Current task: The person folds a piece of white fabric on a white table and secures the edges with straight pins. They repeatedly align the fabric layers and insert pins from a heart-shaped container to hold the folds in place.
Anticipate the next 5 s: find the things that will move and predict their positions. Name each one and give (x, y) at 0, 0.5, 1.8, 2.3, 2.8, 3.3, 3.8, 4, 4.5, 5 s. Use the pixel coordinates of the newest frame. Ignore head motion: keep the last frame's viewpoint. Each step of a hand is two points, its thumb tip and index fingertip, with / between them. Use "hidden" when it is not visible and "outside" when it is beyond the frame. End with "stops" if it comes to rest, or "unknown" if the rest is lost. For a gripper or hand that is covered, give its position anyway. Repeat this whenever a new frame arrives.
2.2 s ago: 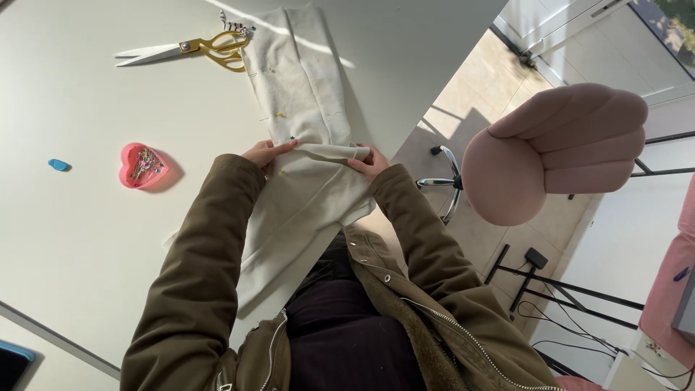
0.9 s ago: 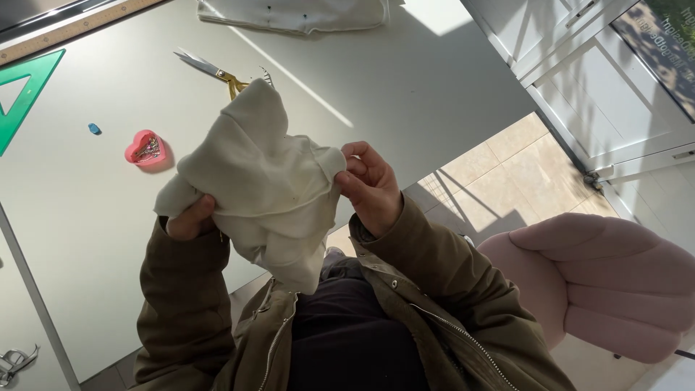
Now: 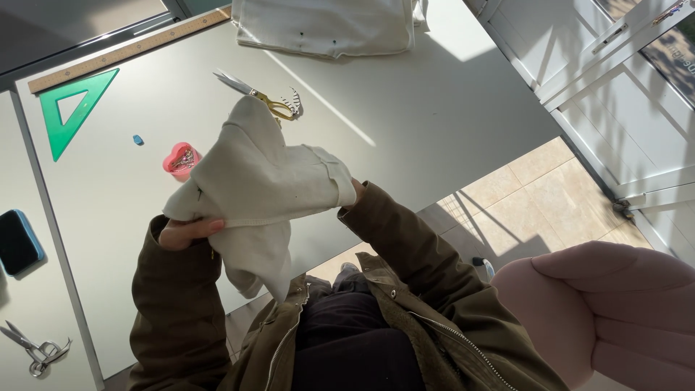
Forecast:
white pinned fabric piece: (258, 187) (275, 182) (344, 89) (397, 82) (323, 186) (281, 235) (249, 232) (232, 231) (251, 233) (251, 236)
left hand: (216, 226)/(223, 174) (223, 221)/(224, 171) (310, 183)/(301, 176) (324, 177)/(321, 163) (206, 239)/(202, 236) (194, 239)/(189, 236) (177, 236)/(169, 231) (185, 246)/(183, 239) (181, 233)/(184, 232) (182, 241)/(185, 241)
right hand: (340, 156)/(316, 147) (370, 147)/(352, 149) (329, 15)/outside outside (474, 96)/(473, 105) (368, 169)/(376, 163) (322, 172)/(314, 145) (224, 230)/(195, 209) (277, 201)/(286, 193) (277, 202)/(283, 199)

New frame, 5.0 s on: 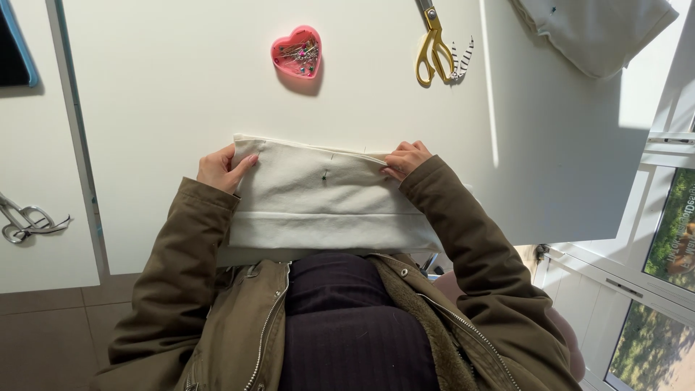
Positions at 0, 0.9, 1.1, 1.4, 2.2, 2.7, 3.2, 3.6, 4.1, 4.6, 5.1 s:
white pinned fabric piece: (339, 198) (348, 186) (346, 190) (341, 191) (337, 172) (345, 178) (360, 177) (362, 173) (359, 174) (365, 173) (370, 174)
left hand: (255, 159)/(254, 155) (252, 169)/(253, 165) (249, 173)/(252, 165) (252, 187)/(250, 175) (257, 208)/(252, 191) (264, 212)/(253, 176) (270, 214)/(251, 166) (324, 174)/(310, 133) (314, 214)/(312, 173) (274, 230)/(289, 217) (277, 228)/(292, 216)
right hand: (382, 173)/(388, 171) (347, 211)/(357, 173) (353, 209)/(365, 171) (393, 204)/(421, 177) (467, 214)/(472, 214) (461, 219)/(472, 219) (463, 204)/(492, 186) (406, 173)/(426, 147) (418, 179)/(439, 152) (420, 187)/(440, 160) (437, 228)/(462, 192)

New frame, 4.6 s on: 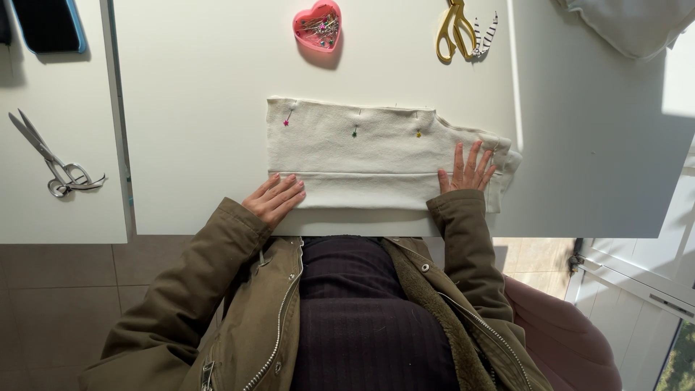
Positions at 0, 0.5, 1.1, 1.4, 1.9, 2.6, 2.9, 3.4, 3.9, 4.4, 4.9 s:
white pinned fabric piece: (382, 157) (388, 159) (390, 161) (396, 167) (397, 161) (390, 163) (386, 161) (385, 156) (409, 151) stops
left hand: (289, 204)/(304, 192) (292, 203)/(306, 190) (299, 181)/(306, 173) (342, 122)/(343, 113) (338, 115)/(337, 106) (293, 179)/(300, 176) (271, 199)/(285, 192) (309, 217)/(312, 178) (311, 124)/(307, 90) (322, 120)/(318, 86) (320, 122)/(310, 86)
right hand: (437, 171)/(459, 144) (455, 215)/(481, 177) (486, 212)/(494, 199) (515, 196)/(519, 193) (517, 195)/(523, 188) (496, 211)/(497, 198) (505, 213)/(496, 194) (436, 189)/(450, 163) (454, 186)/(470, 161) (459, 181)/(476, 157) (458, 67)/(473, 32)

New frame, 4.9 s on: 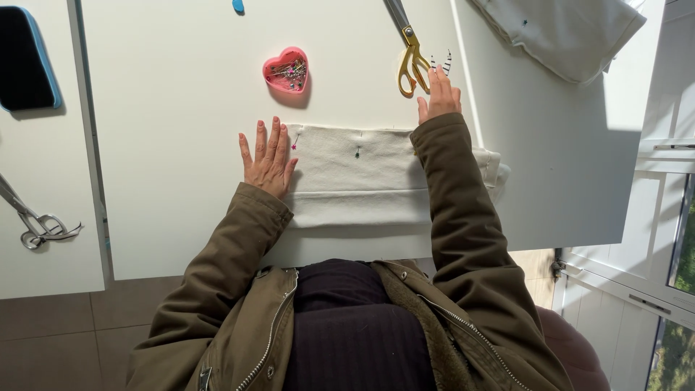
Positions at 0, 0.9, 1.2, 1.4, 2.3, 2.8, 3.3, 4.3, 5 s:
pink-headed straight pin: (295, 143) (300, 145) (297, 148) (301, 150) (320, 157) (317, 155) (315, 153) (311, 143) hidden
left hand: (295, 160)/(284, 128) (296, 134)/(296, 126) (296, 135)/(296, 127) (295, 133)/(293, 121) (309, 136)/(306, 128) (315, 148)/(315, 143) (311, 134)/(301, 137) (291, 142)/(274, 115) (300, 186)/(308, 161)
right hand: (420, 103)/(431, 73) (292, 152)/(305, 148) (291, 152)/(305, 148) (298, 150)/(307, 150) (320, 158)/(322, 161) (319, 158)/(322, 159) (315, 156)/(318, 158) (315, 160)/(320, 128) (307, 159)/(302, 142)

